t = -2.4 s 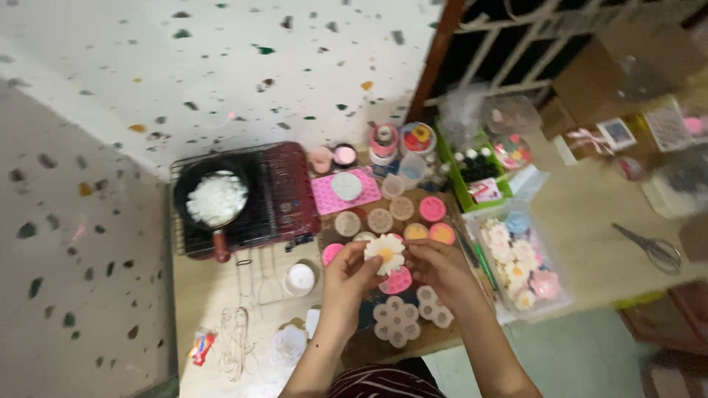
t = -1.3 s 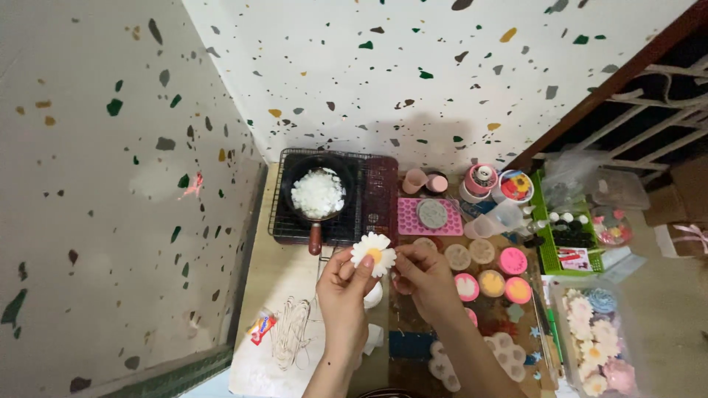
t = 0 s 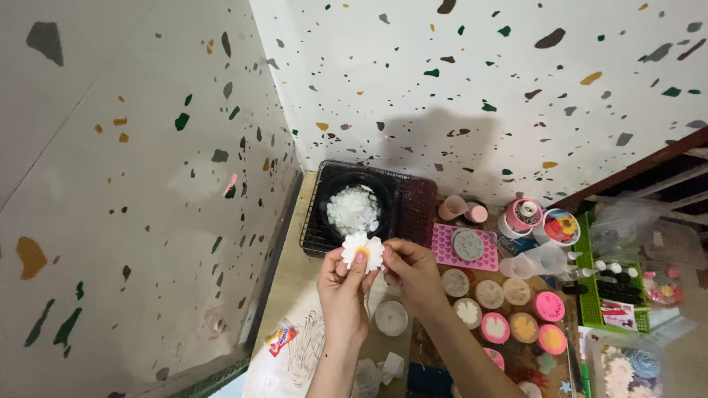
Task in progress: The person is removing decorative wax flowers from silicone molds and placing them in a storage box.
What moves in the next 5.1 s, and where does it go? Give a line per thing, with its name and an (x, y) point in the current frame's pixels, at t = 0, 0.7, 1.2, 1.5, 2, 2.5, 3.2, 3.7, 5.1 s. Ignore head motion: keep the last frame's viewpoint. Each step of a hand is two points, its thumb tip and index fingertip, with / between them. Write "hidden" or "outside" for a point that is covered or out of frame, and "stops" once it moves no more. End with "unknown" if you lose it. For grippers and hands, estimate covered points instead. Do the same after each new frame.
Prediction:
white wax daisy with yellow center: (362, 252) (350, 238) (346, 231) (338, 202) (336, 195) (337, 197) (333, 193) (337, 192) outside
left hand: (358, 254)/(353, 248) (349, 245)/(344, 236) (345, 238)/(339, 234) (340, 213)/(332, 211) (332, 207)/(326, 206) (334, 210)/(328, 211) (335, 209)/(325, 202) (342, 205)/(334, 191) (419, 330)/(421, 328)
right hand: (388, 250)/(382, 250) (378, 236)/(372, 241) (374, 229)/(367, 234) (369, 198)/(364, 203) (365, 194)/(360, 201) (364, 202)/(358, 205) (365, 192)/(369, 190) (369, 197)/(362, 200) outside

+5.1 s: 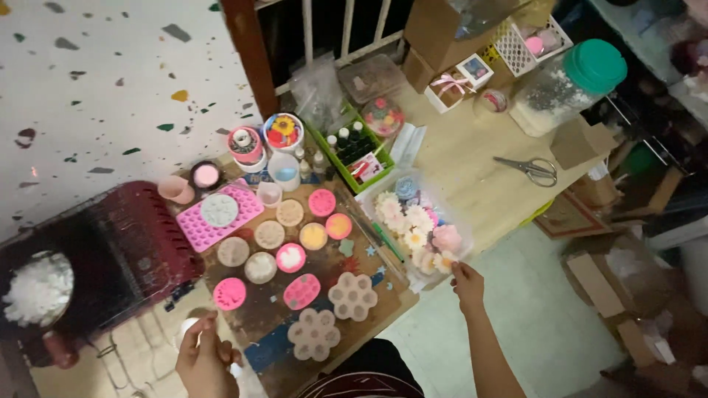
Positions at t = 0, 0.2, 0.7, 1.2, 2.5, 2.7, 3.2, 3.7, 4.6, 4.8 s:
white wax daisy with yellow center: (446, 262) (457, 270) (455, 249) (460, 263) stops
white wax daisy with yellow center: (261, 268) (261, 268) (261, 268) (261, 268) (254, 354) (252, 363) (252, 356) (245, 365) (257, 382) (255, 380)
round beige silicone mold: (261, 268) (261, 268) (261, 268) (261, 268) (270, 344) (269, 352) (267, 343) (263, 350) (275, 367) (274, 365)
left hand: (205, 322)/(214, 316) (243, 306)/(250, 302) (261, 309)/(271, 306) (362, 324)/(359, 302) (260, 357)/(259, 335) (258, 365)/(259, 342) (255, 358)/(255, 334) (245, 363)/(250, 339) (264, 386)/(266, 352) (257, 384)/(262, 352)
right hand: (454, 263)/(452, 264) (464, 270)/(465, 269) (461, 256)/(459, 258) (368, 284)/(365, 281) (287, 333)/(286, 323) (287, 335)/(284, 332) (291, 343)/(287, 323) (284, 362)/(280, 342) (296, 373)/(288, 357) (295, 370)/(282, 348)

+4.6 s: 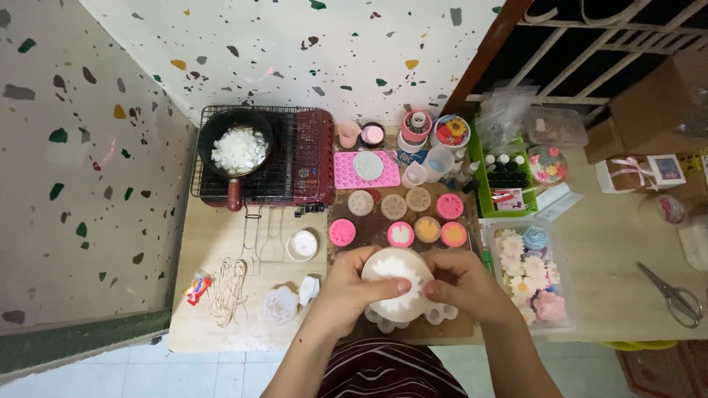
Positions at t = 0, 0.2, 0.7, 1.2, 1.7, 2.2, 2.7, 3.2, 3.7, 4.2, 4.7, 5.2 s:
white wax daisy with yellow center: (395, 283) (395, 281) (392, 268) (393, 271) (393, 278) (392, 273) (389, 259) (392, 264) (395, 268) (395, 270) (406, 256) (404, 266)
round beige silicone mold: (396, 283) (396, 281) (393, 268) (395, 271) (396, 277) (393, 273) (390, 259) (393, 264) (395, 267) (396, 269) (407, 248) (404, 262)
left hand: (406, 286)/(404, 264) (403, 282)/(404, 262) (398, 266)/(397, 252) (404, 274)/(402, 254) (402, 281)/(403, 258) (407, 279)/(397, 258) (405, 261)/(395, 239) (402, 263)/(397, 244) (402, 259)/(395, 254) (402, 258)/(399, 250) (382, 246)/(393, 236) (374, 238)/(393, 239)
right hand: (429, 289)/(412, 278) (429, 286)/(407, 269) (416, 294)/(412, 276) (430, 304)/(415, 282) (424, 295)/(411, 274) (418, 293)/(419, 290) (413, 293)/(410, 262) (416, 293)/(410, 270) (410, 299)/(405, 281) (414, 303)/(406, 278) (436, 245)/(423, 233) (445, 245)/(412, 234)

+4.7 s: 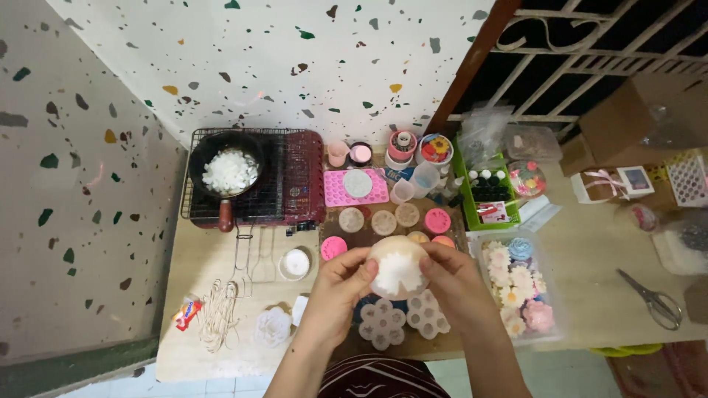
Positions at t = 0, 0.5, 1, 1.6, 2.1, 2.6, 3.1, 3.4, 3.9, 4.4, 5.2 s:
white wax daisy with yellow center: (397, 273) (398, 282) (402, 261) (412, 282) (404, 273) (405, 293) (416, 289) (462, 270) (467, 263) (616, 245) (491, 228)
round beige silicone mold: (397, 265) (396, 279) (401, 258) (406, 276) (400, 269) (394, 280) (388, 273) (383, 263) (391, 256) (429, 249) (378, 260)
left hand: (373, 263)/(383, 253) (365, 255)/(383, 256) (371, 266)/(384, 241) (374, 284)/(387, 262) (371, 266)/(382, 251) (377, 270)/(381, 246) (372, 262)/(374, 242) (359, 253)/(366, 243) (356, 249)/(364, 243) (387, 246)/(394, 239) (343, 263)/(350, 253)
right hand: (424, 260)/(411, 250) (432, 259)/(401, 251) (424, 277)/(412, 252) (444, 257)/(412, 244) (443, 269)/(448, 242) (390, 315)/(406, 260) (394, 318)/(411, 260) (452, 307)/(443, 252) (460, 268)/(440, 254) (576, 273)/(514, 227) (482, 234)/(456, 223)

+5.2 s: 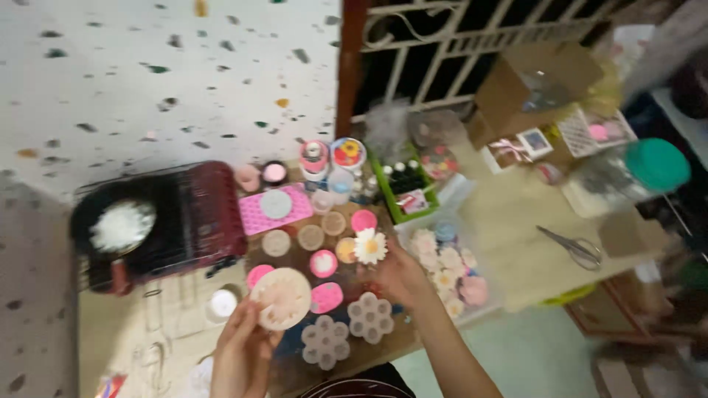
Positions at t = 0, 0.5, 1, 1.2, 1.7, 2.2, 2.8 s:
white wax daisy with yellow center: (370, 247) (444, 242) (434, 238) stops
round beige silicone mold: (280, 298) (316, 290) (246, 287) (264, 298) (286, 268) stops
round pink silicone mold with white wax: (323, 263) (323, 263) (323, 263) (323, 263) (323, 263) (307, 268) (220, 390)
left hand: (251, 307)/(261, 292) (284, 305)/(289, 289) (234, 300)/(224, 294) (252, 296)/(251, 285) (292, 266)/(285, 249) (286, 305)/(277, 298) (225, 380)/(229, 377)
right hand: (393, 238)/(369, 232) (452, 240)/(452, 240) (452, 236)/(453, 239) (435, 252)/(432, 252) (331, 288)/(343, 262) (304, 288)/(321, 256) (305, 224)/(310, 221)

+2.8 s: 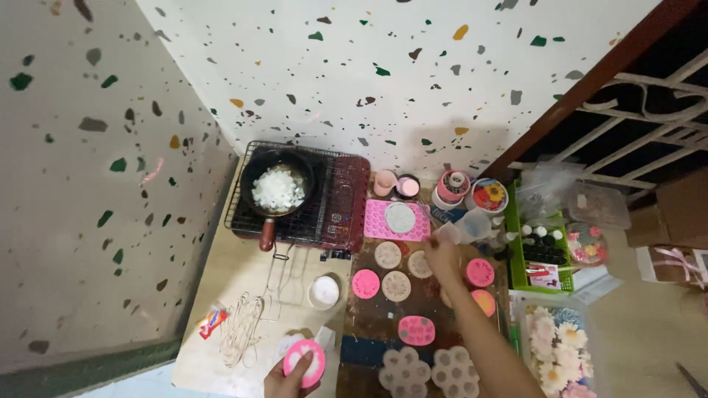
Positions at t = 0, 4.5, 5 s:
round pink silicone mold with white wax: (304, 362) (323, 351) hidden
small metal spoon: hidden (329, 182) (285, 161)
left hand: (309, 353)/(308, 349) (328, 347)/(331, 342) unknown
right hand: (422, 241)/(427, 239) (359, 169)/(358, 180) (295, 163)/(290, 162)

